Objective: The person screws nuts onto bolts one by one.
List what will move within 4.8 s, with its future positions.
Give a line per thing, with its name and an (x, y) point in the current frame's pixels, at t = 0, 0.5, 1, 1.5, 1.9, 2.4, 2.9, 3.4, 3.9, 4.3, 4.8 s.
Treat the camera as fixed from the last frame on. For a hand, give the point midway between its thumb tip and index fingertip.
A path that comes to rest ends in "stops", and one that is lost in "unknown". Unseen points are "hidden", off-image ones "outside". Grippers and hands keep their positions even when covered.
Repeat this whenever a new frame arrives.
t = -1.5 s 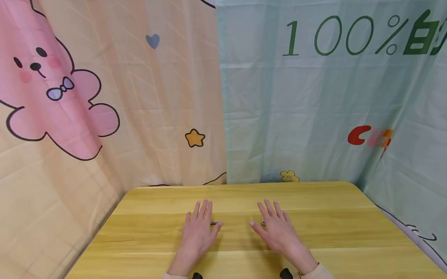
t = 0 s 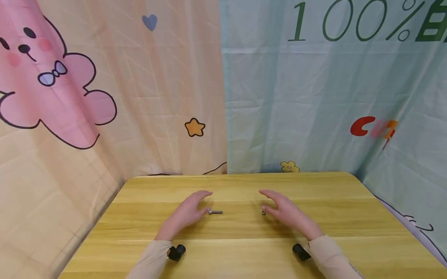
silver metal bolt: (216, 212) (216, 212) (216, 212) (216, 211) (216, 212) (216, 212) (218, 207) (220, 203) (218, 200) (218, 198) (219, 196)
small silver hex nut: (263, 212) (263, 212) (264, 212) (263, 212) (264, 211) (263, 211) (263, 211) (263, 209) (262, 206) (258, 202) (255, 198)
left hand: (209, 202) (212, 211) (211, 214) (211, 214) (211, 213) (211, 215) (212, 210) (213, 206) (212, 203) (211, 201) (213, 199)
right hand: (259, 200) (259, 207) (260, 213) (261, 215) (261, 215) (261, 214) (261, 215) (261, 212) (260, 208) (257, 204) (253, 200)

